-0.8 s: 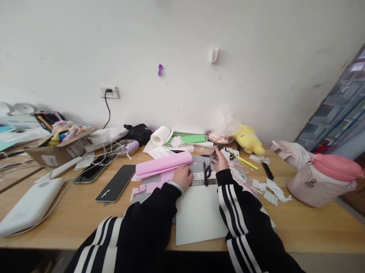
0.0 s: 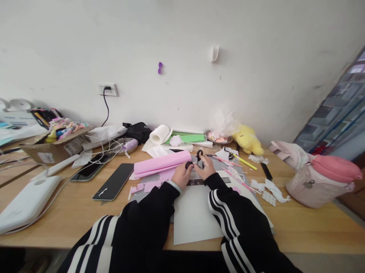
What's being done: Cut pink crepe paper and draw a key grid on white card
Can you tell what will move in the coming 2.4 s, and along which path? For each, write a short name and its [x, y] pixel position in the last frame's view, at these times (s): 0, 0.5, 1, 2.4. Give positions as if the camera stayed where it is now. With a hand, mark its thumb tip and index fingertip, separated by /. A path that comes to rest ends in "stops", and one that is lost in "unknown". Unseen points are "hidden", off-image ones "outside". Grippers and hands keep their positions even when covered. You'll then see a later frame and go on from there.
black-handled scissors: [195, 161] [194, 161] [207, 156] [208, 158]
right hand: [194, 165]/[195, 157] [191, 166]/[194, 154] [203, 154]/[205, 153] [209, 150]/[204, 155]

